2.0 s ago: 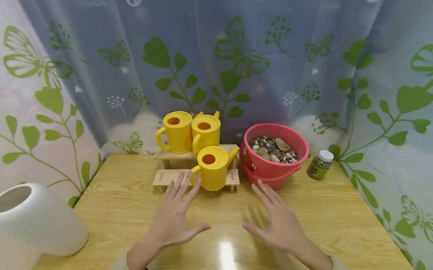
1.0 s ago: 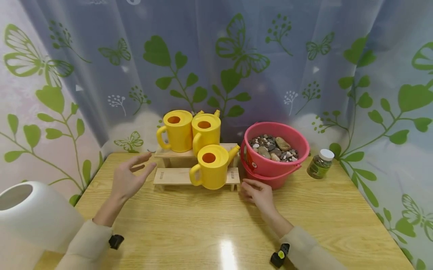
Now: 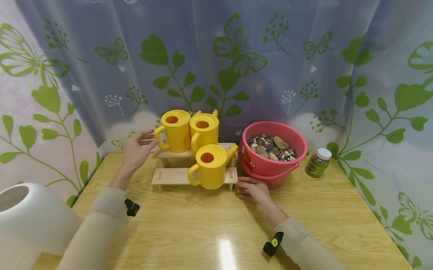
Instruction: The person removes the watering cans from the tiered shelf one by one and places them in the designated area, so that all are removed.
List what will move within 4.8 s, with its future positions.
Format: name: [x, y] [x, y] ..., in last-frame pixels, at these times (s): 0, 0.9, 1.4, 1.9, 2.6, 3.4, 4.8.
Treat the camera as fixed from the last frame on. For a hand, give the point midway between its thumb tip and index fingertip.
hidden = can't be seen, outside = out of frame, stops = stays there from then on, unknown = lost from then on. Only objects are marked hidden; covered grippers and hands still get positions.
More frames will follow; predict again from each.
yellow watering can: [176, 132] [149, 127] [131, 144] [141, 159] stops
yellow watering can: [204, 131] [204, 131] [204, 131] [204, 131] [204, 131] [204, 131] [178, 125]
left hand: [160, 135] [140, 138] [128, 155] [136, 169] [136, 153] [189, 140] [170, 135]

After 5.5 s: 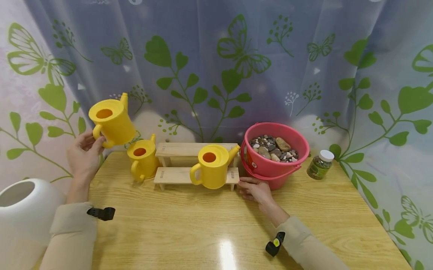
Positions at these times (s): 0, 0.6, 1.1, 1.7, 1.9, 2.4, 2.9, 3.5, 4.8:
yellow watering can: [112, 123] [109, 145] [114, 158] stops
yellow watering can: [213, 167] [213, 167] [213, 167] [213, 167] [213, 167] [213, 167] [213, 168] [180, 170] [130, 200]
left hand: [110, 134] [105, 152] [109, 165] [133, 141] [161, 145] [197, 170] [198, 172] [165, 177] [116, 213]

